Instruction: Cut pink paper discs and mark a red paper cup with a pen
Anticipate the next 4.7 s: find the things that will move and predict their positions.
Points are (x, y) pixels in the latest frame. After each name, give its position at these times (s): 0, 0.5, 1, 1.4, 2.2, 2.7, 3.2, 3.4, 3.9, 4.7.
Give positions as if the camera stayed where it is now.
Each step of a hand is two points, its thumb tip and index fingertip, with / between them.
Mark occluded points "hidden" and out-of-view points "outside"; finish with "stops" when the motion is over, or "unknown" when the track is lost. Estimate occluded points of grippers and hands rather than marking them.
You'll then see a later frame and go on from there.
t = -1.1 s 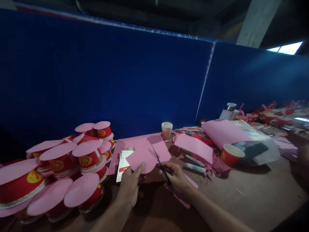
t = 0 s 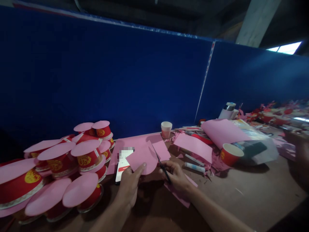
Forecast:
black-handled scissors: (161, 164) (160, 165) (161, 165) (168, 163) (168, 160) (164, 158) (163, 161) (162, 161) (163, 159) (164, 158)
rounded pink paper piece: (143, 160) (143, 160) (142, 159) (138, 157) (152, 168) (149, 171) (153, 177) (152, 176) (153, 177) (149, 169)
left hand: (147, 162)/(144, 158) (146, 162)/(144, 158) (147, 163)/(144, 159) (142, 160)/(138, 155) (150, 175)/(148, 170) (145, 176)/(145, 177) (147, 179)/(149, 179) (147, 179)/(149, 180) (148, 180)/(151, 180) (145, 176)/(145, 177)
right hand: (158, 172)/(157, 167) (159, 170)/(156, 166) (159, 169)/(156, 167) (164, 161)/(166, 153) (167, 165)/(167, 161) (164, 166)/(165, 161) (163, 165)/(164, 157) (162, 166)/(161, 157) (161, 165)/(160, 155) (163, 164)/(167, 163)

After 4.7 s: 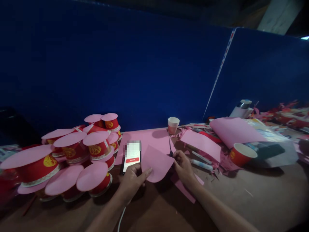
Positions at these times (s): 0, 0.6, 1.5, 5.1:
rounded pink paper piece: (156, 163) (148, 158) (148, 157) hidden
left hand: (153, 169)/(152, 170) (147, 165)/(146, 161) (146, 163)/(145, 160) unknown
right hand: (170, 159)/(174, 158) (169, 159)/(170, 151) (169, 161)/(167, 153) (172, 150)/(172, 145)

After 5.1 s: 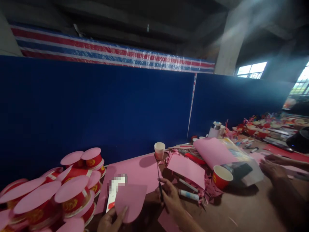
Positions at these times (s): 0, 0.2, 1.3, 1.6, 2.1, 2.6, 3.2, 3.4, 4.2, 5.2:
black-handled scissors: (160, 184) (158, 188) (146, 206) (145, 206) stops

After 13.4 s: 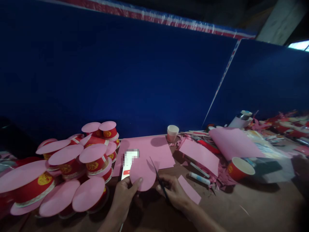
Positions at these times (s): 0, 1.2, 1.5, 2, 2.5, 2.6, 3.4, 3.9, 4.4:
rounded pink paper piece: (143, 175) (142, 174) (142, 173) (143, 175) (143, 175) (143, 175) (142, 174) (142, 174) (151, 184)
left hand: (143, 179)/(142, 177) (141, 176)/(139, 175) (142, 177)/(140, 177) (143, 178)/(142, 176) (142, 177)/(141, 176) (142, 177)/(141, 176) (140, 176)/(140, 175) (140, 175)/(139, 174) (147, 188)/(149, 186)
right hand: (157, 186)/(152, 181) (157, 188)/(153, 185) (156, 187)/(152, 184) (157, 186)/(154, 186) (157, 187)/(153, 185) (157, 187)/(153, 185) (157, 188)/(155, 187) (158, 185)/(154, 182) unknown

